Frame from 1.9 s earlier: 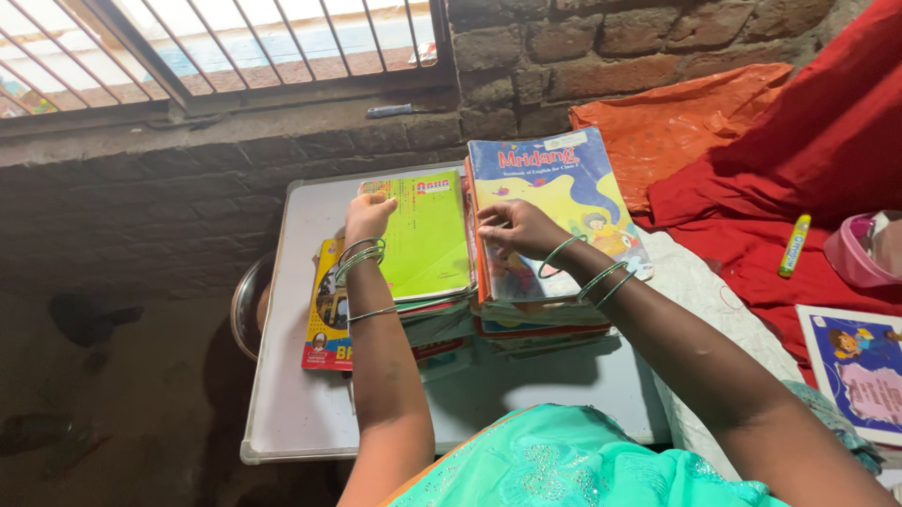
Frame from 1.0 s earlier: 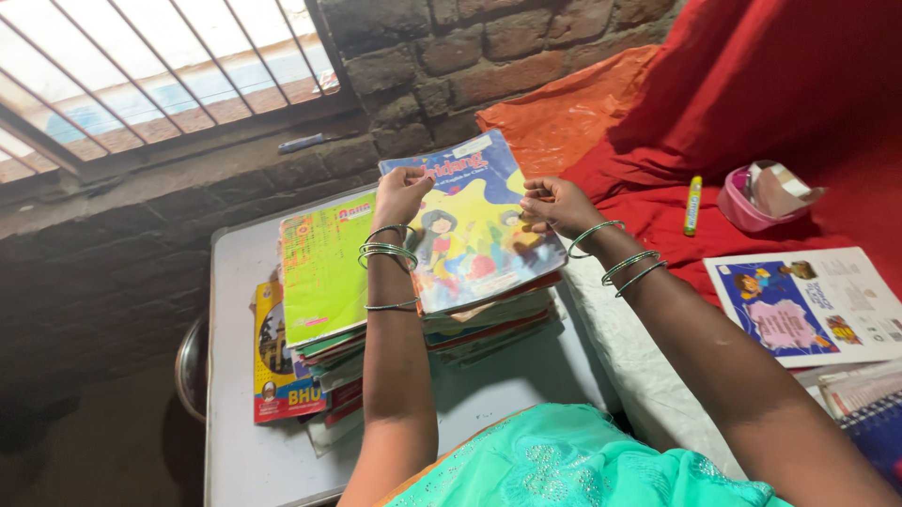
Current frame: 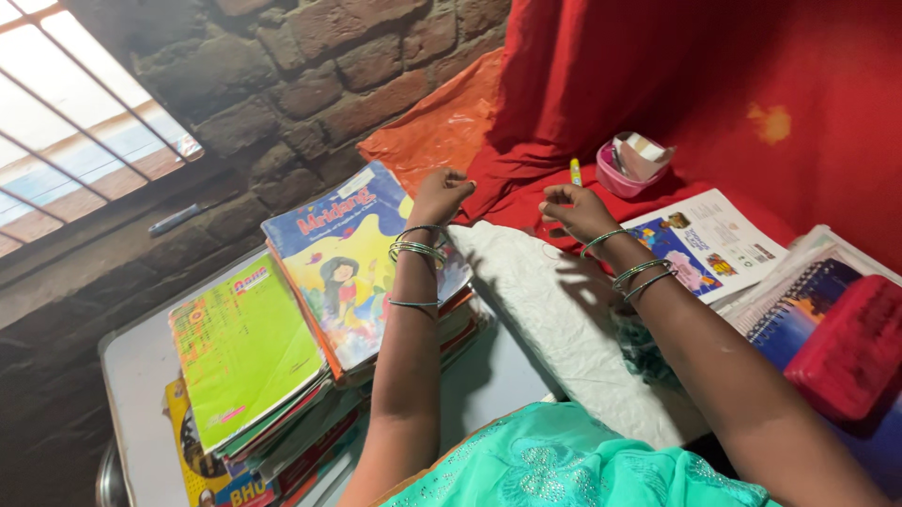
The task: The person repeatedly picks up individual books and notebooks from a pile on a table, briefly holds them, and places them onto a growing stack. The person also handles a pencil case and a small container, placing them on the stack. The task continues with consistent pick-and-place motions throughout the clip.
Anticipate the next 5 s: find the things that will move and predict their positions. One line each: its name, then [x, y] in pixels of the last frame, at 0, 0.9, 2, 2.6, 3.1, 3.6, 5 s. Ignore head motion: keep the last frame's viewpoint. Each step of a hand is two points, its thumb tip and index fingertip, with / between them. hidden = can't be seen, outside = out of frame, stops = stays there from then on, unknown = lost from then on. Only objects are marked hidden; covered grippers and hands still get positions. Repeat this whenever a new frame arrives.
white and blue Back to School notebook: [695, 253] [695, 253] [716, 244] [719, 182] [639, 203] [564, 196] [335, 227]
left hand: [472, 186]/[464, 180] [629, 223]/[621, 225] [665, 226]/[664, 206] [644, 194]/[645, 172] [591, 195]/[592, 174] [519, 192]/[517, 169] [273, 259]/[259, 242]
right hand: [543, 205]/[545, 195] [702, 238]/[705, 234] [730, 258]/[737, 252] [754, 238]/[768, 225] [698, 228]/[703, 209] [621, 211]/[622, 195] [372, 238]/[363, 223]

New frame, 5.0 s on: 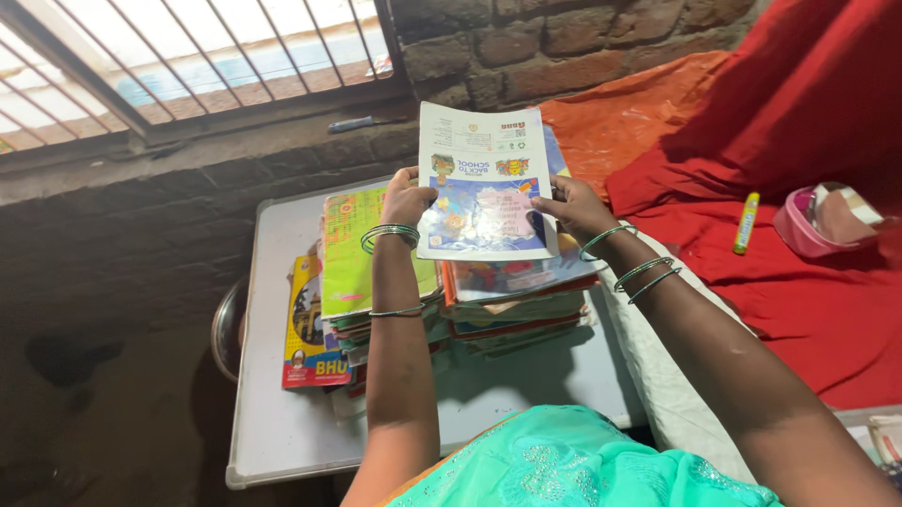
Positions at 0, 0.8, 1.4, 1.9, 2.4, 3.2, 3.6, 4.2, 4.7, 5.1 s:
white and blue Back to School notebook: [485, 182] [397, 211] [378, 234] [392, 244] stops
left hand: [436, 191]/[428, 171] [343, 231]/[338, 216] [333, 241]/[320, 232] [349, 223]/[334, 217] [403, 193]/[390, 186] [504, 168]/[494, 160] [567, 168]/[557, 158] [653, 177]/[642, 163] [735, 198]/[726, 185] [807, 236]/[798, 218]
right hand: [535, 202]/[529, 186] [429, 225]/[425, 211] [413, 234]/[414, 224] [436, 220]/[437, 209] [478, 203]/[478, 193] [582, 190]/[581, 182] [646, 193]/[644, 185] [738, 207]/[740, 195] [820, 233]/[827, 220] [894, 269]/[900, 258]

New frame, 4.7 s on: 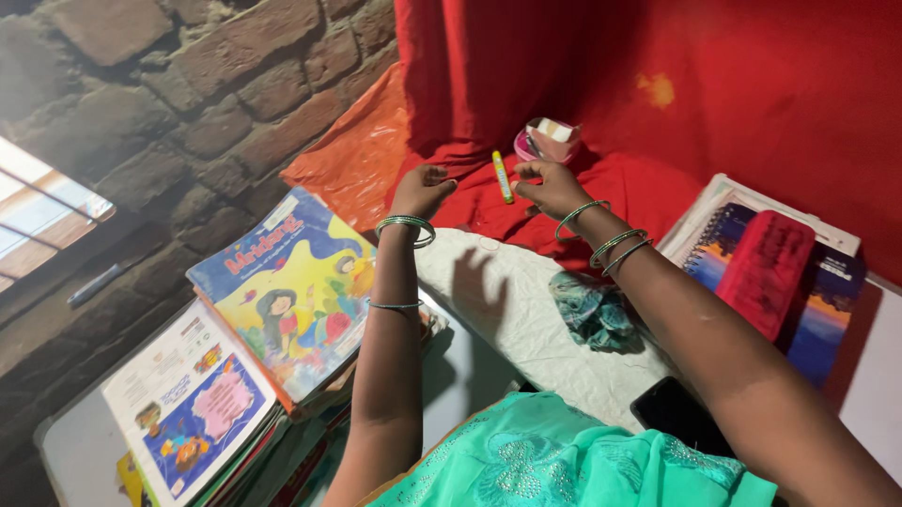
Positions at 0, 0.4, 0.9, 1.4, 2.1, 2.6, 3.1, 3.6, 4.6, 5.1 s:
red pencil case: [764, 272] [764, 272] [764, 272] [776, 282] [725, 269] [669, 241] [571, 214] [425, 207] [414, 264] [468, 304]
left hand: [453, 183]/[444, 174] [514, 186]/[505, 173] [621, 227]/[613, 208] [704, 275]/[700, 255] [715, 321]/[688, 269] [669, 285]/[635, 229] [584, 249]/[543, 207] [440, 231]/[401, 206] [392, 308]/[393, 250] [456, 311]/[456, 277]
right hand: [512, 184]/[515, 169] [568, 184]/[571, 172] [650, 200]/[654, 189] [792, 234]/[832, 221] [731, 258]/[740, 254] [672, 236]/[674, 234] [587, 213]/[589, 199] [453, 232]/[449, 208] [447, 217]/[448, 203] [491, 259]/[483, 257]

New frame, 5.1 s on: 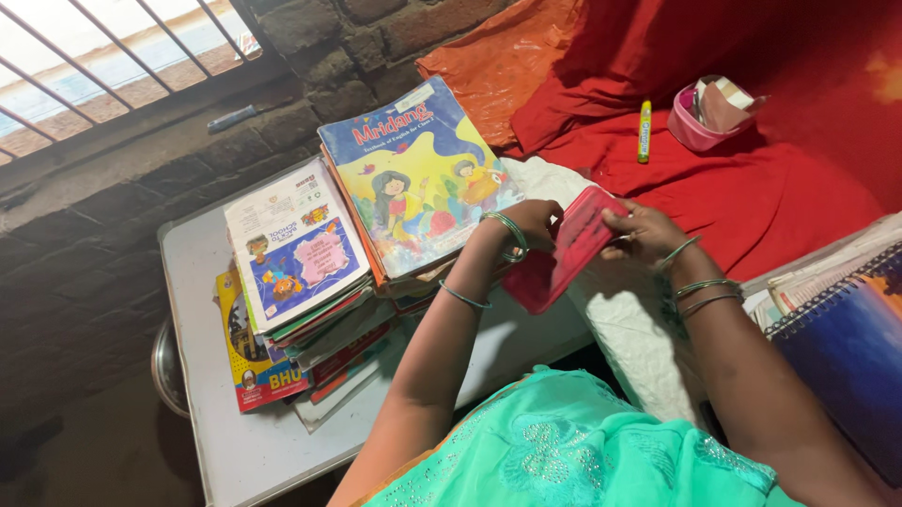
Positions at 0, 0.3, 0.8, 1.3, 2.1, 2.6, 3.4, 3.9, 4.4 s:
red pencil case: [567, 249] [561, 257] [544, 238] [522, 206] [508, 200] [508, 201] [528, 214] stops
left hand: [552, 252]/[561, 219] [568, 284]/[555, 207] [555, 226]/[504, 215] [541, 208]/[515, 213] [535, 245]/[533, 237] [534, 235]/[530, 237] [561, 212]/[524, 203] [618, 169]/[599, 161] [684, 153]/[674, 147]
right hand: [608, 211]/[597, 207] [586, 231]/[577, 225] [560, 255]/[562, 226] [533, 239]/[536, 212] [533, 230]/[527, 217] [531, 238]/[522, 221] [557, 224]/[552, 201] [645, 175]/[669, 147] [775, 155]/[799, 142]

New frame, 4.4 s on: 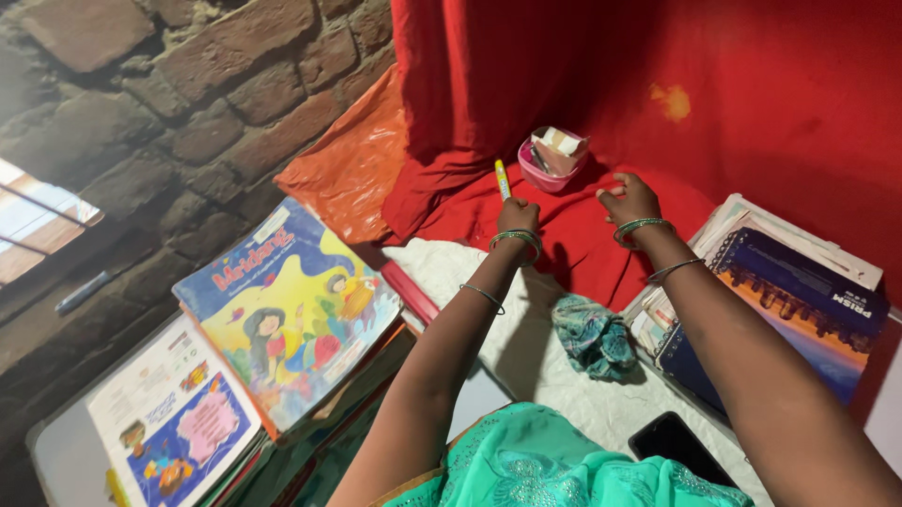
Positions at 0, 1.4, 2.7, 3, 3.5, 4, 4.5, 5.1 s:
small pink container: [552, 159] [546, 171] [464, 340] [449, 392] [427, 390] [440, 394] stops
left hand: [534, 207]/[525, 203] [532, 200]/[528, 187] [413, 341]/[415, 334] [403, 334]/[405, 324] [410, 341]/[416, 328] [445, 301]/[448, 288] [482, 233]/[481, 216] [484, 201]/[477, 186]
right hand: [600, 193]/[615, 177] [566, 197]/[571, 177] [490, 334]/[491, 330] [476, 383]/[477, 372] [445, 384]/[447, 369] [470, 312]/[468, 300] [498, 231]/[496, 225] [491, 194]/[491, 188]

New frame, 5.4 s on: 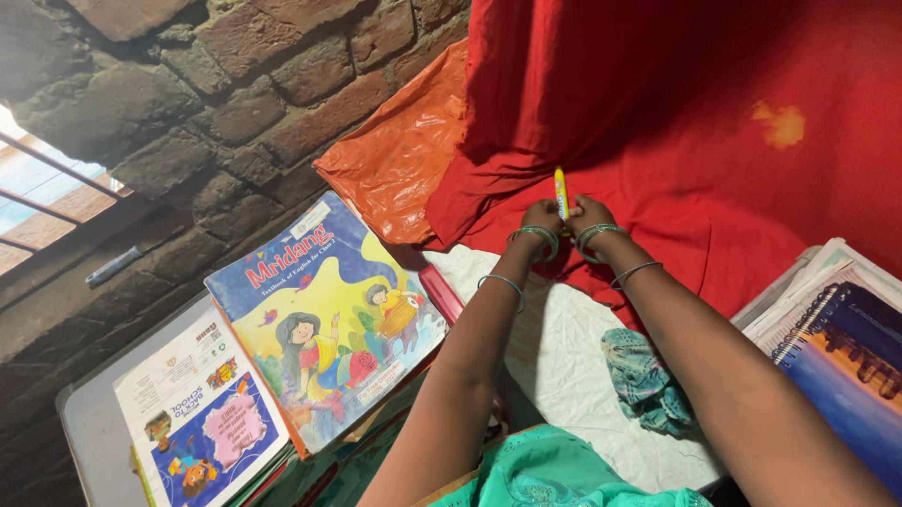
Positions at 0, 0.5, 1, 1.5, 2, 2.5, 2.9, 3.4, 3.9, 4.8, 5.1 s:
yellow glue pen: [561, 194] [558, 218] [491, 326] hidden hidden hidden hidden hidden hidden hidden hidden
blue spiral notebook: [843, 383] [843, 383] [843, 383] [843, 383] [843, 383] [843, 383] [843, 383] [843, 383] [843, 383] [889, 445] [887, 448]
left hand: [564, 216]/[563, 207] [556, 239]/[544, 210] [505, 284]/[482, 256] [505, 298]/[486, 269] [511, 301]/[494, 271] [524, 273]/[510, 261] [572, 280]/[555, 259] [648, 288]/[631, 262] [745, 326]/[730, 297] [819, 385]/[793, 376] [823, 386]/[802, 382]
right hand: [566, 220]/[573, 198] [558, 238]/[556, 229] [494, 361]/[485, 346] [473, 388]/[467, 363] [471, 381]/[472, 369] [514, 296]/[514, 272] [577, 271]/[589, 247] [654, 273]/[664, 250] [791, 308]/[803, 289] outside outside

